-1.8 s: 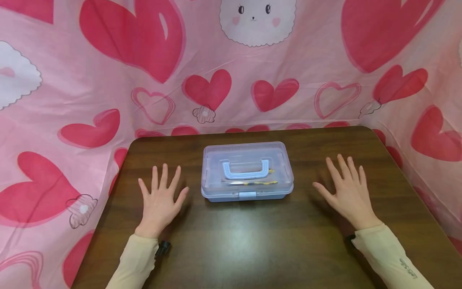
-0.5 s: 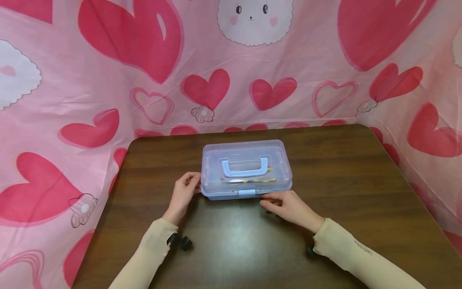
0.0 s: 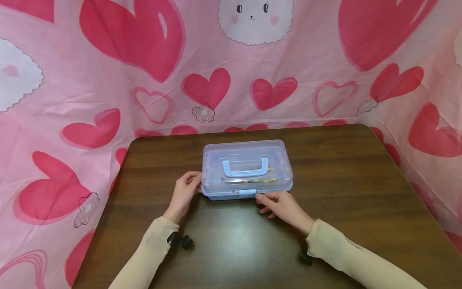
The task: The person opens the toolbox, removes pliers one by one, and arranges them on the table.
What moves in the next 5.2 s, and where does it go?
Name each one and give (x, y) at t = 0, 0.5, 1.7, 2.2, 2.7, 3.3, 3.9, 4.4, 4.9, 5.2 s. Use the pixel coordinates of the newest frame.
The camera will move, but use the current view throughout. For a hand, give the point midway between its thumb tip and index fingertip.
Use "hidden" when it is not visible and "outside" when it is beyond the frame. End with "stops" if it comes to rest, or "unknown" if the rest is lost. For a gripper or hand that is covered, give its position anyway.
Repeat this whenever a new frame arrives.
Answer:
right hand: (257, 201) (255, 196) (250, 198) (250, 200) (250, 205) (256, 214) (257, 204) (280, 204) (291, 182) (289, 179)

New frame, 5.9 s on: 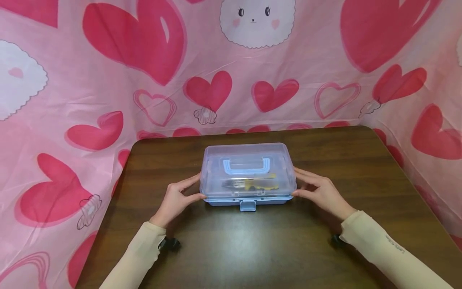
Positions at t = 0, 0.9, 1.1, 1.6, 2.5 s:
left hand: (203, 186) (198, 154) (198, 145) (198, 135) (205, 140)
right hand: (293, 184) (295, 151) (296, 144) (295, 137) (284, 136)

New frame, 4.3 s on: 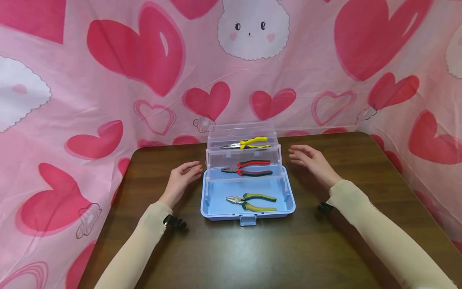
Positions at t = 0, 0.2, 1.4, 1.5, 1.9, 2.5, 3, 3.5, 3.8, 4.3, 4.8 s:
yellow needle-nose pliers: (243, 144) (243, 144) (243, 144) (243, 144) (243, 144) (243, 144) (244, 144) (244, 142) (245, 140) (251, 138) (263, 135)
left hand: (197, 166) (196, 172) (203, 192) stops
right hand: (294, 149) (296, 153) (261, 158) (258, 154) (251, 142) (247, 144) (247, 145) (247, 144) (248, 142) (253, 141) (266, 138)

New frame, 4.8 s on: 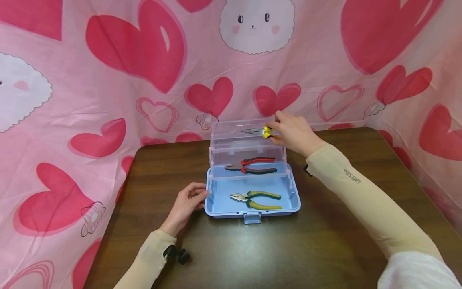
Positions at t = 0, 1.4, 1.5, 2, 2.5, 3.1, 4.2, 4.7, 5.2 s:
yellow needle-nose pliers: (267, 132) (329, 157) (336, 159) (361, 165) (369, 169) (369, 170) (375, 175) stops
right hand: (270, 135) (335, 161) (341, 162) (368, 167) (376, 172) (377, 172) (362, 166) (336, 162) (307, 163)

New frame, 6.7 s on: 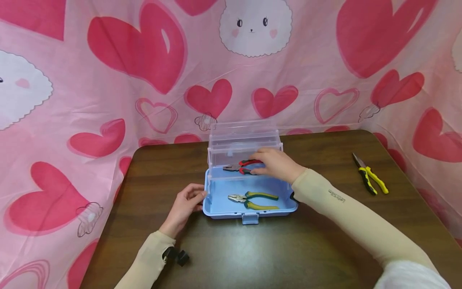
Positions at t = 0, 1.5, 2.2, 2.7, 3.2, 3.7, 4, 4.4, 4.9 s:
red and black pliers: (243, 167) (245, 166) (252, 157) (265, 154) (284, 152) (303, 154) (316, 158) (328, 166) (336, 168)
right hand: (250, 169) (247, 168) (256, 161) (269, 156) (290, 155) (311, 157) (322, 161) (334, 168) (343, 176)

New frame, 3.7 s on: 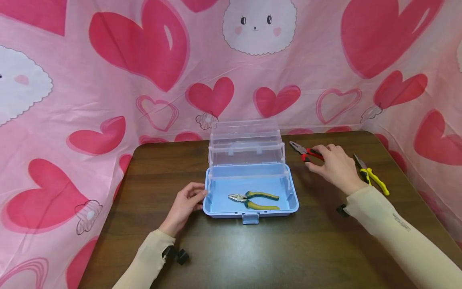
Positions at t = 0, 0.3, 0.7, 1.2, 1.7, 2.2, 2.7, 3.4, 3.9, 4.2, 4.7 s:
red and black pliers: (306, 154) (318, 159) (331, 167) (338, 169) stops
right hand: (312, 158) (324, 162) (336, 169) (345, 177) (347, 179) (347, 178) (347, 176) (331, 170) (310, 171) (297, 177) (281, 188)

